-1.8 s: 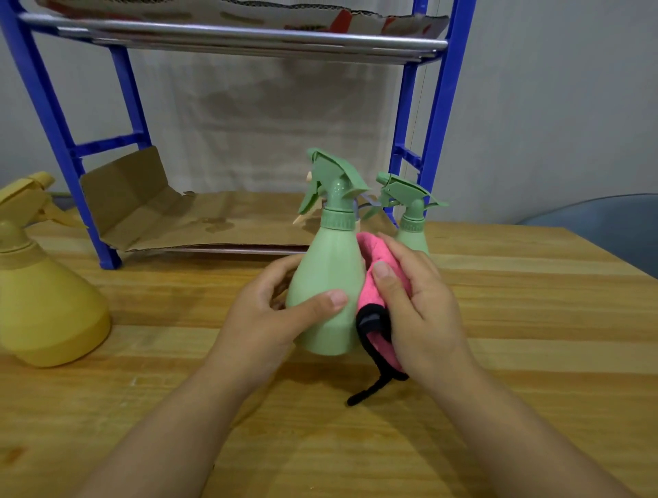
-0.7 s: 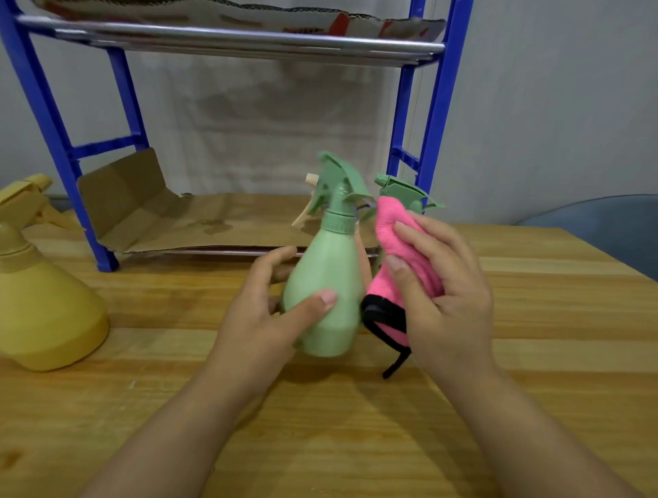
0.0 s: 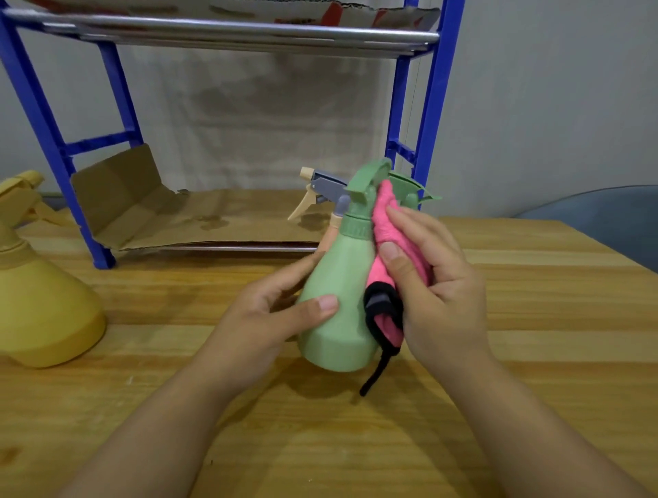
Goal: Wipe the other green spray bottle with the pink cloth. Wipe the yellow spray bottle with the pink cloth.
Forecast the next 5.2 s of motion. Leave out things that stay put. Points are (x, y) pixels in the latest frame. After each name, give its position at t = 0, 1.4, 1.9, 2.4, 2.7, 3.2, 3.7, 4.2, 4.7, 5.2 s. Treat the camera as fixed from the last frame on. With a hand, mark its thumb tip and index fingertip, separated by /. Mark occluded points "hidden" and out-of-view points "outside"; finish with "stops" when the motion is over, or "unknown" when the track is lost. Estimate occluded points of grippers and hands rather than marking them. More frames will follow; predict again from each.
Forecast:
green spray bottle: (344, 282) (241, 242) (244, 220) (73, 168) stops
yellow spray bottle: (35, 293) (35, 293) (35, 293) (35, 293) (35, 293) (42, 295) (88, 306) (109, 318) (148, 322) (115, 322)
pink cloth with black trim: (389, 269) (355, 326) (349, 313) (298, 354) (238, 357) (186, 317) (116, 276) (137, 258) (203, 287) (162, 284)
left hand: (340, 312)/(348, 253) (267, 286)/(238, 249) (265, 270)/(236, 241) (138, 333)/(123, 327) (27, 321)/(9, 313) (17, 251)/(1, 230) (86, 284)/(76, 232) (121, 296)/(101, 244) (131, 298)/(111, 233) (68, 251)/(101, 219)
right hand: (386, 244)/(390, 199) (335, 310)/(329, 275) (326, 302)/(318, 269) (267, 351)/(250, 310) (207, 352)/(185, 309) (162, 309)/(148, 270) (111, 267)/(89, 214) (117, 240)/(107, 198) (187, 263)/(189, 214) (139, 260)/(156, 216)

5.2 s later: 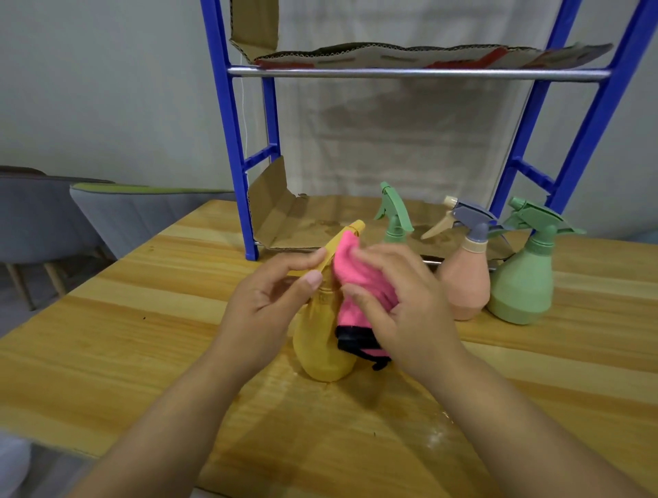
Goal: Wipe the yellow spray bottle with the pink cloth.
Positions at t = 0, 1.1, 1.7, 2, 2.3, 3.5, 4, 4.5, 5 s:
yellow spray bottle: (321, 320) (324, 322) (319, 318) (319, 316) (331, 315) (324, 310) (335, 308) (342, 313) (344, 307)
pink cloth with black trim: (360, 298) (379, 300) (391, 326) (380, 330) (415, 330) (342, 318) (365, 326) (388, 365) (401, 348)
left hand: (321, 274)/(333, 249) (346, 264)/(337, 243) (323, 252)/(337, 241) (317, 253)/(344, 227) (360, 259)/(355, 239) (318, 244)/(332, 231) (337, 251)/(337, 238) (338, 261)/(320, 227) (358, 337)/(328, 283)
right hand: (347, 279)/(354, 244) (366, 278)/(371, 248) (372, 295)/(373, 267) (362, 300)/(364, 270) (392, 299)/(391, 268) (335, 289)/(338, 276) (356, 298)/(361, 276) (366, 330)/(366, 303) (388, 322)/(386, 293)

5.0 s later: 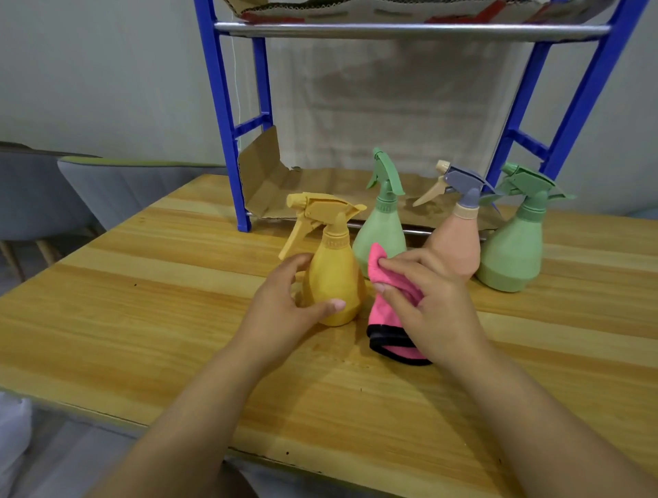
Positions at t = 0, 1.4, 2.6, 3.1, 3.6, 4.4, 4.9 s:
yellow spray bottle: (334, 272) (369, 245) (383, 252) (377, 252) (363, 249) (373, 245) (371, 246)
pink cloth with black trim: (389, 308) (396, 267) (412, 270) (409, 269) (386, 268) (400, 275) (396, 278)
left hand: (346, 298)/(318, 247) (366, 268)/(361, 227) (367, 258)/(368, 230) (357, 270)/(366, 239) (377, 268)/(369, 236) (358, 265)/(362, 246) (360, 265)/(362, 251)
right hand: (376, 284)/(375, 255) (404, 240)/(397, 202) (422, 239)/(413, 208) (413, 237)/(403, 208) (391, 255)/(398, 207) (408, 248)/(402, 214) (405, 252)/(402, 215)

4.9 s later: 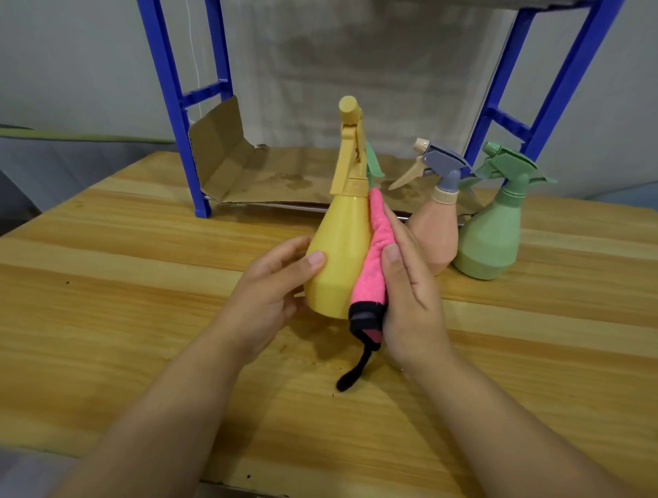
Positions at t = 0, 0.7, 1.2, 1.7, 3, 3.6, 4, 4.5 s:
yellow spray bottle: (342, 236) (339, 236) (327, 230) (333, 246) (344, 240) (312, 238) (287, 232) (280, 226)
pink cloth with black trim: (371, 272) (364, 277) (356, 283) (362, 269) (371, 285) (344, 303) (351, 292) (373, 286)
left hand: (330, 258)/(332, 241) (342, 273)/(334, 229) (334, 276)/(322, 222) (340, 297)/(337, 228) (332, 268)/(331, 223) (312, 268)/(297, 214) (301, 257)/(270, 202) (286, 244)/(261, 207)
right hand: (381, 243)/(378, 200) (368, 247)/(373, 200) (358, 265)/(359, 214) (362, 250)/(371, 199) (378, 252)/(383, 203) (340, 265)/(345, 220) (331, 255)/(330, 209) (354, 252)/(355, 209)

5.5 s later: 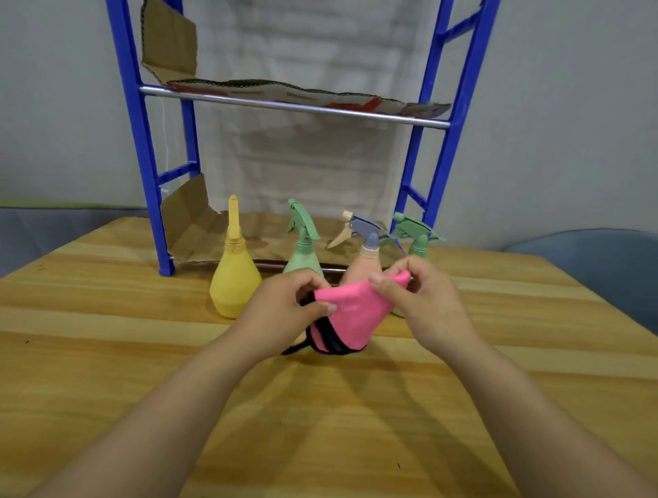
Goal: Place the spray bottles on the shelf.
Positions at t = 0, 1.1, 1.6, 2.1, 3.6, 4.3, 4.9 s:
pink cloth with black trim: (352, 313) (497, 361) (531, 421) stops
peach spray bottle with blue nozzle: (363, 265) (363, 265) (363, 265) (363, 265) (392, 220) outside (260, 37)
green spray bottle: (416, 251) (416, 251) (416, 251) (416, 251) (441, 236) outside (355, 46)
left hand: (335, 305)/(334, 298) (474, 342)/(493, 342) (477, 346)/(472, 341) (390, 297)/(377, 282) (398, 227)/(387, 190) outside (269, 21)/(261, 9)
right hand: (367, 276)/(389, 288) (563, 358)/(571, 360) (569, 350)/(569, 344) (449, 307)/(454, 296) (425, 239)/(444, 219) outside (339, 20)/(362, 9)

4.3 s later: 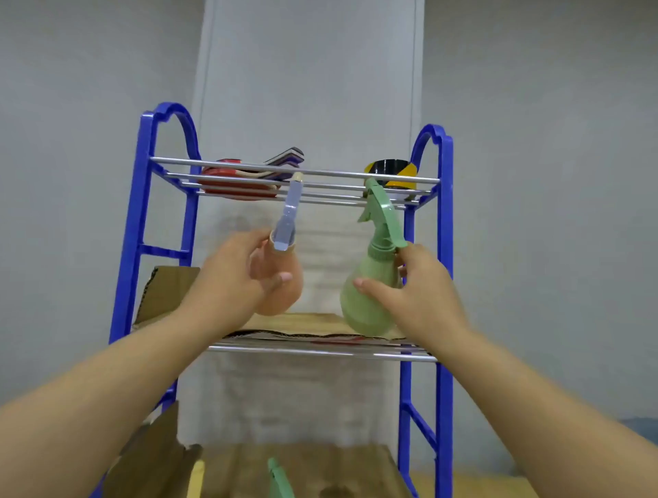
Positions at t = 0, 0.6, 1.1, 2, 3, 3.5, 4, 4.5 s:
green spray bottle: (280, 483) (280, 483) (280, 483) (280, 483) outside outside (343, 469) (341, 465)
yellow spray bottle: (196, 481) (196, 481) (196, 481) (196, 481) outside outside (217, 466) (217, 462)
peach spray bottle with blue nozzle: (280, 267) (251, 289) (251, 296) (243, 296) stops
green spray bottle: (372, 282) (335, 290) (339, 302) stops
left hand: (290, 270)/(284, 231) (260, 277)/(255, 267) (253, 283)/(245, 277) (201, 372)/(184, 386) outside outside/(178, 482) (229, 472)/(217, 435) (228, 476)/(207, 436)
right hand: (354, 275)/(374, 249) (321, 272)/(340, 262) (327, 284)/(349, 280) (335, 373)/(345, 372) outside outside/(312, 493) (318, 474)/(349, 456) (314, 469)/(349, 453)

